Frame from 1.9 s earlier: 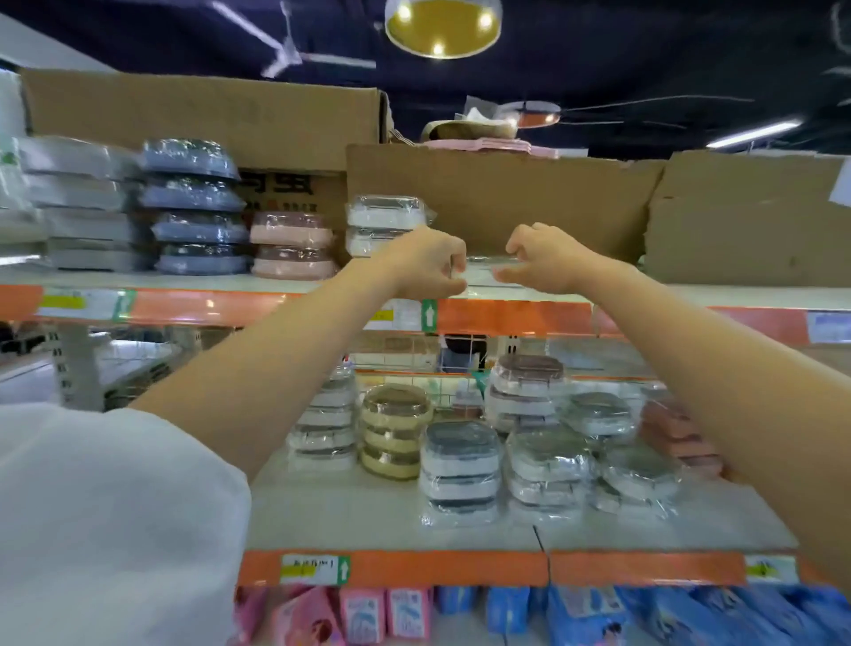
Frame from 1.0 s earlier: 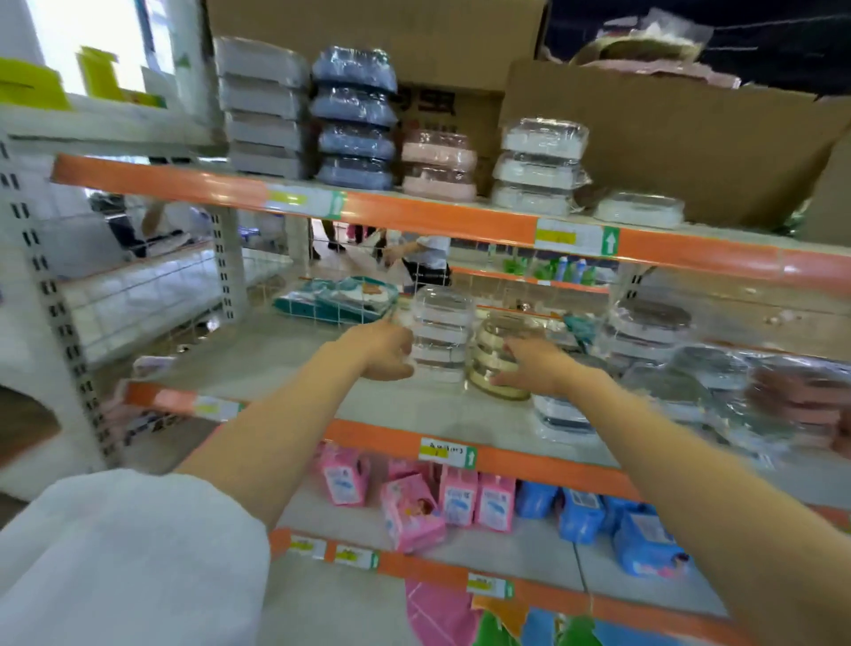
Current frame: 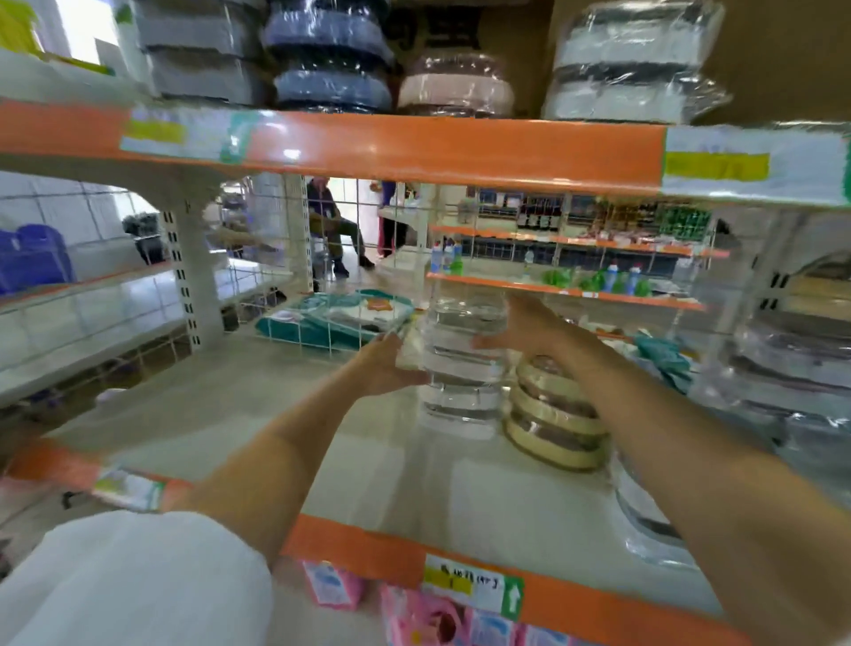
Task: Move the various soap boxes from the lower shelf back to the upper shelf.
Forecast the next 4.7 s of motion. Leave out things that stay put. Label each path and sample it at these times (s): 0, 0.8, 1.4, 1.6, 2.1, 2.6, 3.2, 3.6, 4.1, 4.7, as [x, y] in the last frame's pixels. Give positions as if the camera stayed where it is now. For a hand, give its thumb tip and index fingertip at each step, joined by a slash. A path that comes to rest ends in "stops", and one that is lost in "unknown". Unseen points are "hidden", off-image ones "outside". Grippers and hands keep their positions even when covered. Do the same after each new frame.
white soap box with clear lid: [465, 324] [520, 313] [503, 347] [472, 376] [612, 396] outside outside outside [820, 99] outside
white soap box with clear lid: [464, 362] [469, 356] [447, 382] [409, 404] [493, 435] outside outside [783, 83] [781, 111] outside
left hand: [436, 377]/[411, 337] [463, 376]/[438, 321] [442, 412]/[405, 345] [400, 449]/[373, 373] [477, 524]/[415, 341] outside/[798, 211] outside [822, 67]/[689, 44] [842, 77]/[692, 73] outside/[762, 51]
right hand: [461, 348]/[501, 295] [519, 333]/[562, 303] [501, 377]/[552, 331] [474, 413]/[527, 347] [686, 510]/[692, 356] unknown

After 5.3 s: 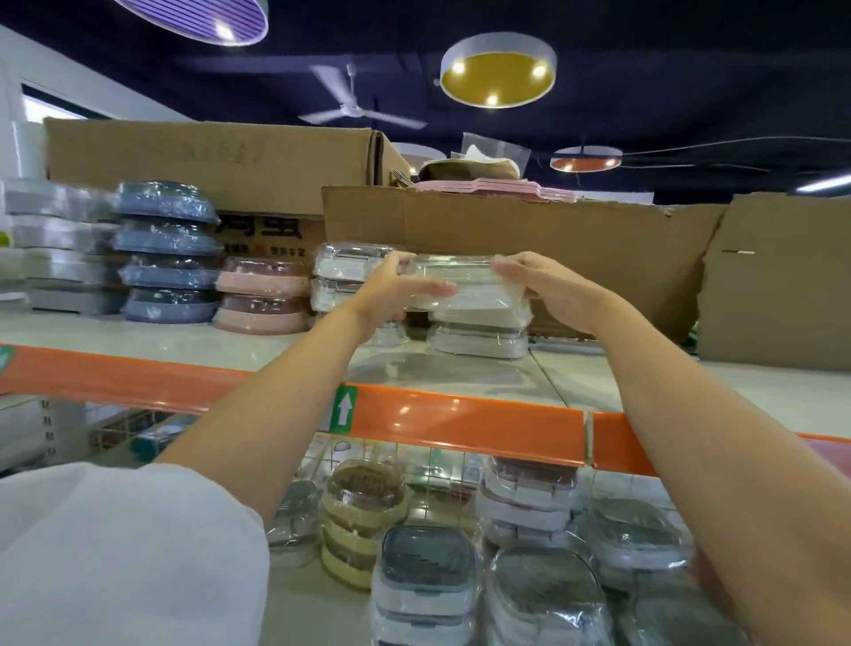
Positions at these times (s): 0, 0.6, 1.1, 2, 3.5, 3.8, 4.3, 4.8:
white soap box with clear lid: [463, 282] [493, 261] [487, 275] stops
white soap box with clear lid: [293, 515] [293, 515] [293, 515] [293, 515] [293, 515] [293, 515] [293, 515] [273, 504]
left hand: [452, 283]/[420, 258] [446, 332]/[428, 319] [444, 337]/[426, 336] [468, 356]/[444, 346] [187, 645]/[190, 594] [201, 596]/[199, 556] [229, 564]/[219, 514] [251, 529]/[254, 489]
right hand: [483, 266]/[487, 275] [489, 265]/[529, 253] [491, 275]/[531, 259] [548, 342]/[569, 304] [239, 630]/[286, 546] [239, 597]/[281, 534] [246, 550]/[286, 507] [266, 526]/[302, 491]

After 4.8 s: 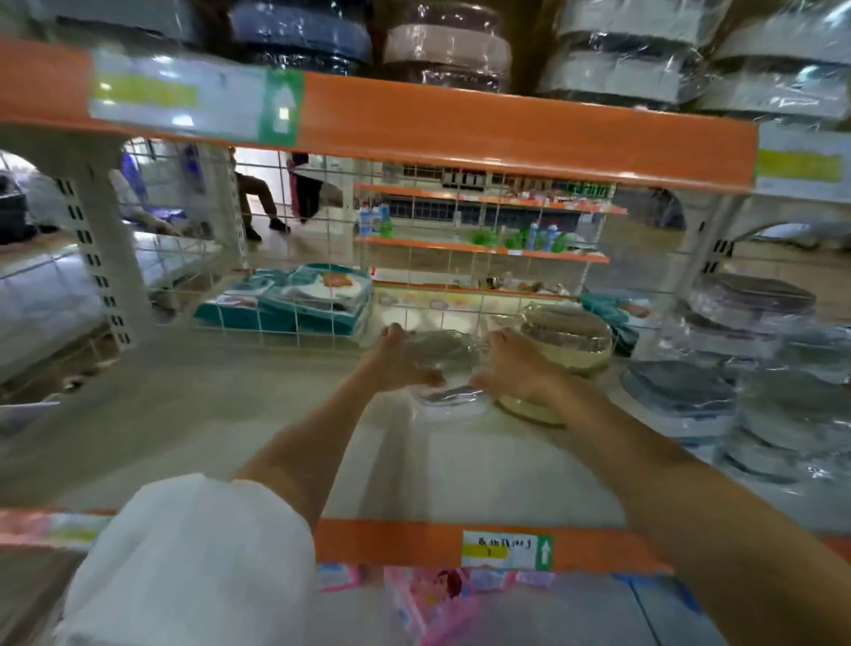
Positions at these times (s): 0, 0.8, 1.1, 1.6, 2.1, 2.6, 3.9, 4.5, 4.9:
white soap box with clear lid: [440, 358] [329, 382] [342, 392] [525, 431] outside outside outside outside outside
white soap box with clear lid: [448, 400] [420, 424] [433, 449] [651, 499] outside outside outside stops
left hand: [454, 381]/[417, 344] [311, 411]/[295, 359] [313, 433]/[307, 374] [551, 517]/[496, 402] unknown
right hand: [467, 377]/[484, 341] [421, 451]/[431, 374] [458, 490]/[454, 407] [702, 579]/[711, 477] outside outside outside outside outside

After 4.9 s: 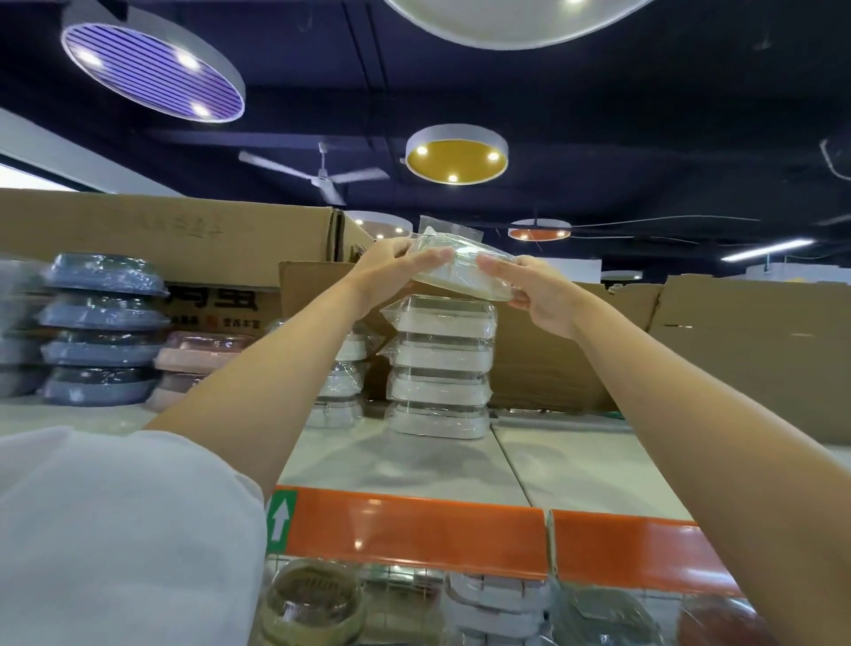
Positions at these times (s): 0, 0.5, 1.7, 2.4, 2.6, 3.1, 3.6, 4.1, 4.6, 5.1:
white soap box with clear lid: [461, 266] [443, 278] [445, 286] stops
left hand: [449, 253]/[428, 274] [430, 267]/[404, 279] [421, 283]/[389, 309] [397, 378]/[372, 359] [389, 417]/[367, 397] [367, 546]/[351, 494] outside outside outside/[346, 634] outside/[346, 645]
right hand: [474, 263]/[483, 281] [456, 261]/[473, 258] [466, 267]/[495, 277] [493, 382]/[515, 342] [503, 403]/[518, 362] [498, 550]/[527, 495] outside outside outside/[428, 633] outside/[407, 643]

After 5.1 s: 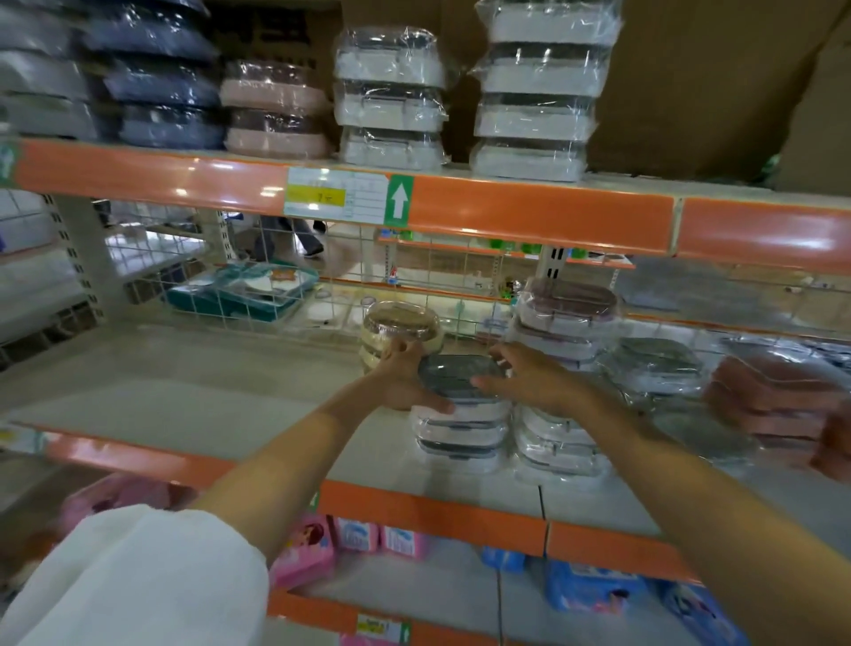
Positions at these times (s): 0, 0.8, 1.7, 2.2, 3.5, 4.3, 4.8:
white soap box with blue-gray lid: [461, 381] [392, 380] [654, 419] outside [684, 164] [679, 171] [678, 173]
white soap box with blue-gray lid: [460, 429] [458, 418] [671, 489] outside [755, 117] [692, 117] [684, 125]
left hand: [453, 409]/[432, 353] [371, 402]/[363, 355] [625, 442]/[580, 367] outside/[701, 54] [694, 160]/[639, 141] [670, 167]/[626, 169] [656, 166]/[624, 169]
right hand: [467, 381]/[483, 353] [463, 438]/[466, 377] [703, 508]/[705, 401] outside [762, 116]/[799, 98] [720, 120]/[733, 85] [720, 124]/[712, 117]

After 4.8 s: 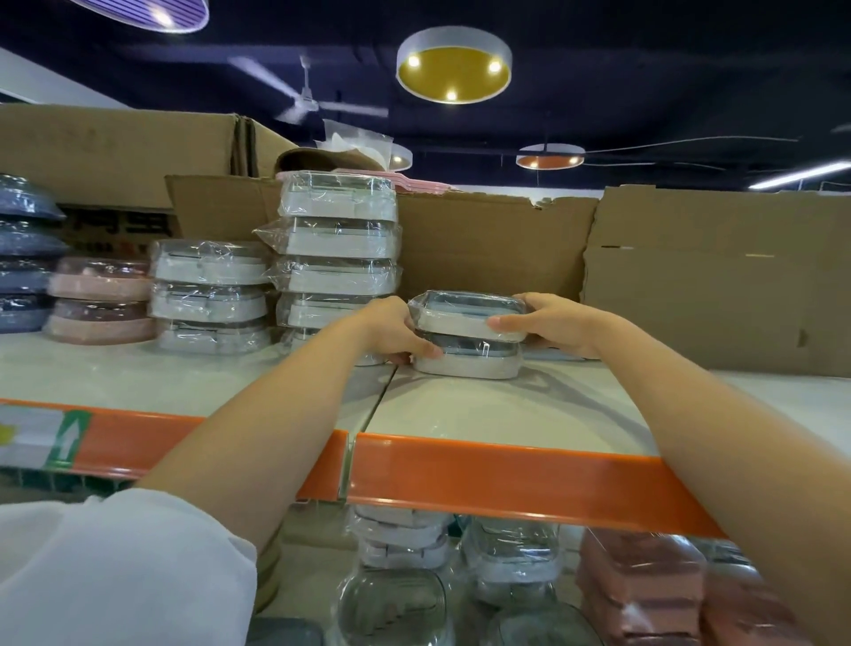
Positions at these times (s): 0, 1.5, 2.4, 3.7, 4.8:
white soap box with blue-gray lid: [283, 633] [283, 633] [283, 633] outside [278, 594]
yellow oval soap box: [224, 515] [224, 515] [224, 515] [220, 516] [230, 537]
left hand: [441, 353]/[415, 354] [358, 356]/[333, 367] outside [166, 576]/[166, 522] [205, 574]/[210, 477]
right hand: [474, 323]/[503, 304] [504, 359]/[530, 327] outside outside/[282, 612] [221, 645]/[288, 567]

